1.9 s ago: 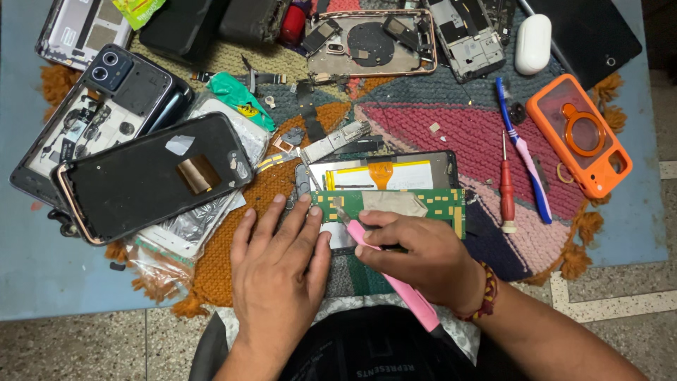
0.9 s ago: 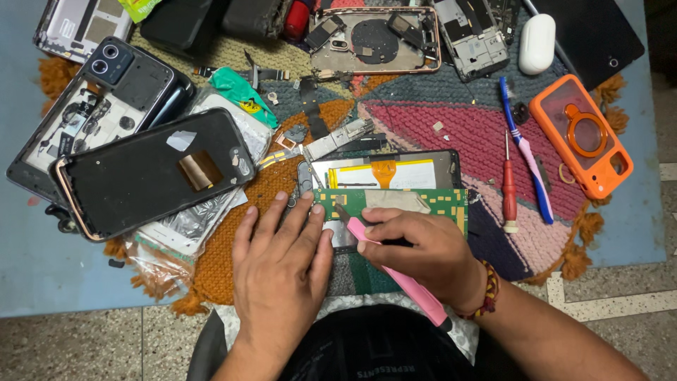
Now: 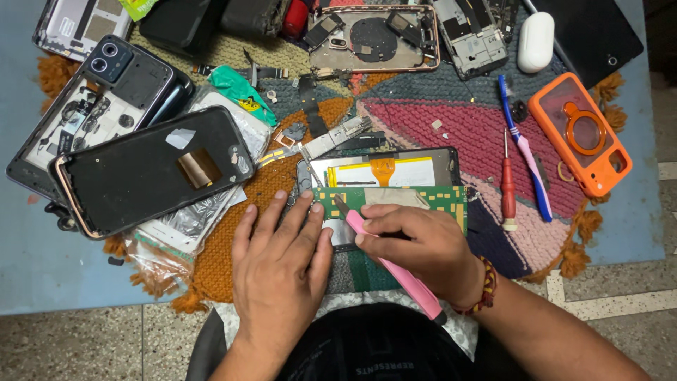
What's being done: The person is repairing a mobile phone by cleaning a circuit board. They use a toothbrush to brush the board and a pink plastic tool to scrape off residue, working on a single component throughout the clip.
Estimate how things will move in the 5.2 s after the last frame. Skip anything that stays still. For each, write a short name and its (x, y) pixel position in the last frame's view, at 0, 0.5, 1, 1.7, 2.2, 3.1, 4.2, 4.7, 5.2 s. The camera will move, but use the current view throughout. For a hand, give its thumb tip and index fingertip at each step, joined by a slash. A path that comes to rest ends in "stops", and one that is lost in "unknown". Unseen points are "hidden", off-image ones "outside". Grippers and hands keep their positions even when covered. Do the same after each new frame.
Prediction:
pink craft knife: (390, 261) (396, 264) (399, 266) (439, 323) (470, 307) hidden hidden (497, 334) (492, 314)
right hand: (369, 249)/(367, 244) (368, 253)/(365, 245) (370, 252)/(368, 246) (387, 296)/(409, 304) (454, 286)/(446, 273) (459, 209)/(455, 195) (462, 212)/(459, 199) (480, 337)/(482, 330) (430, 302)/(443, 290)

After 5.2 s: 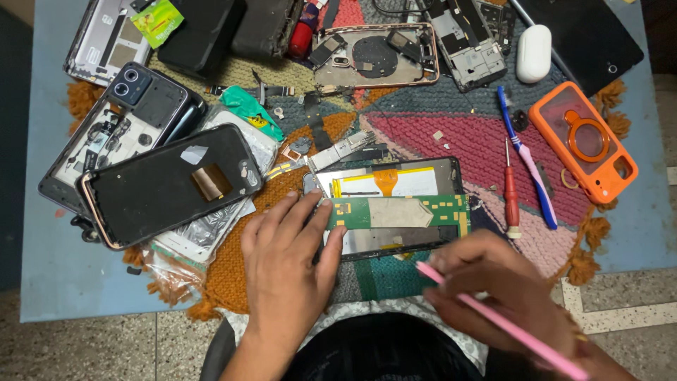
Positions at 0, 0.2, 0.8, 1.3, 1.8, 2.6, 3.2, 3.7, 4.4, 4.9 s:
pink craft knife: (495, 319) (430, 290) (404, 273) (411, 273) (405, 270) (402, 272) (406, 275) (396, 273) (421, 256) (418, 256)
left hand: (340, 234)/(327, 205) (340, 234)/(325, 206) (338, 232)/(325, 206) (338, 233)/(325, 205) (338, 232)/(325, 205) (338, 232)/(325, 205) (338, 231)/(324, 205) (336, 231)/(324, 204) (339, 230)/(327, 204) (348, 217)/(340, 205)
right hand: (433, 307)/(446, 295) (390, 274)/(393, 263) (378, 266)/(377, 256) (378, 263)/(377, 257) (379, 263)/(378, 255) (376, 262)/(376, 255) (378, 264)/(374, 260) (376, 260)/(370, 256) (375, 240)/(381, 232) (371, 240)/(381, 230)

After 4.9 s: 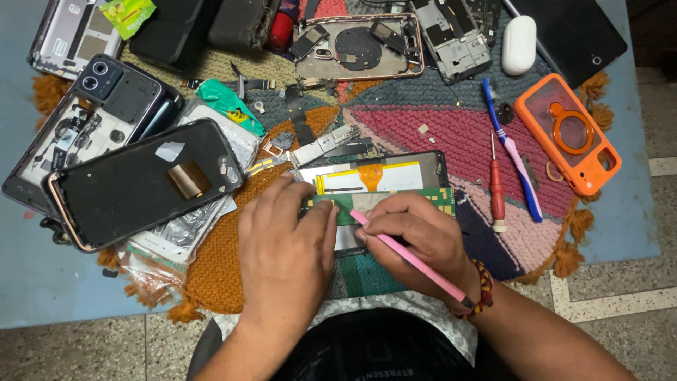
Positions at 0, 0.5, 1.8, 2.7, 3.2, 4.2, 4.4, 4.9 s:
pink craft knife: (405, 254) (407, 256) (407, 251) (408, 251) (407, 252) (387, 266) (381, 263) (379, 263)
left hand: (334, 215)/(326, 203) (325, 223)/(321, 206) (327, 219)/(325, 211) (324, 202)/(310, 204) (293, 210)/(290, 193) (322, 236)/(305, 197) stops
right hand: (358, 238)/(368, 228) (360, 238)/(370, 228) (361, 234)/(369, 226) (362, 234)/(371, 225) (360, 235)/(369, 226) (360, 255)/(353, 246) (361, 254)/(349, 243) (358, 253)/(347, 243)

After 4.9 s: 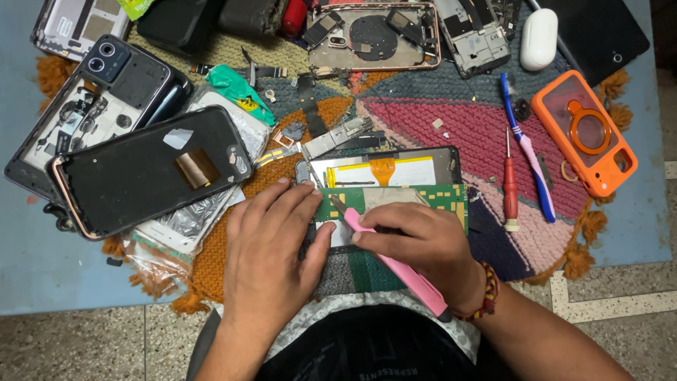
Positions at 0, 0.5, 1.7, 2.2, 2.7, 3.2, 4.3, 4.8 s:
pink craft knife: (391, 261) (392, 261) (397, 269) (397, 269) (399, 268) (409, 259) (411, 263) (484, 277)
left hand: (329, 230)/(316, 195) (329, 230)/(320, 195) (328, 228)/(315, 188) (328, 228)/(317, 192) (328, 229)/(318, 195) (322, 235)/(332, 199) (327, 231)/(319, 213) (328, 233)/(322, 213)
right hand: (369, 251)/(359, 240) (369, 249)/(360, 239) (367, 253)/(366, 247) (366, 256)/(363, 247) (365, 251)/(364, 244) (372, 240)/(376, 235) (374, 242)/(379, 238) (442, 241)/(457, 235)

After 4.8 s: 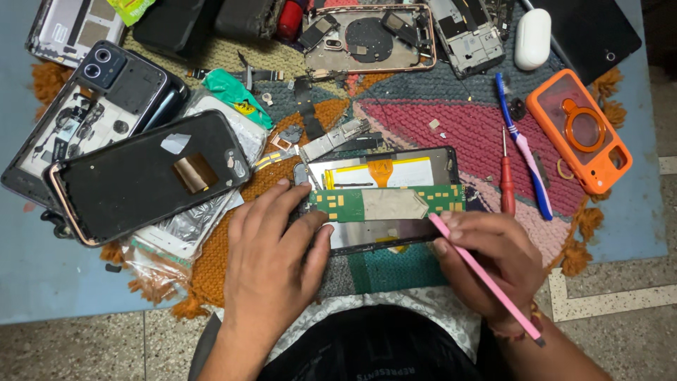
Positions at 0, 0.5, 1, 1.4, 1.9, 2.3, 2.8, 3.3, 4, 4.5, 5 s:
pink craft knife: (482, 275) (481, 287) (508, 266) (470, 239) (467, 242) (482, 244) (464, 245) (468, 238) (447, 240) (458, 253) (476, 255)
grey shielding tape piece: (394, 203) (394, 203) (394, 203) (394, 203) (394, 203) (394, 203) (394, 203) (394, 203) (387, 203) (385, 208) (393, 217)
left hand: (327, 235)/(320, 215) (374, 258)/(372, 222) (377, 256)/(371, 221) (378, 256)/(371, 221) (378, 256)/(371, 221) (378, 256)/(372, 220) (378, 257)/(371, 220) (377, 256)/(370, 220) (378, 256)/(370, 219) (377, 255)/(361, 208) (377, 255)/(359, 209)
right hand: (440, 240)/(455, 234) (438, 252)/(454, 247) (475, 239)/(477, 218) (424, 215)/(447, 195) (425, 204)/(441, 194) (444, 207)/(460, 193) (424, 209)/(442, 197) (423, 206)/(440, 189) (403, 218)/(439, 197) (415, 228)/(445, 218) (418, 236)/(462, 219)

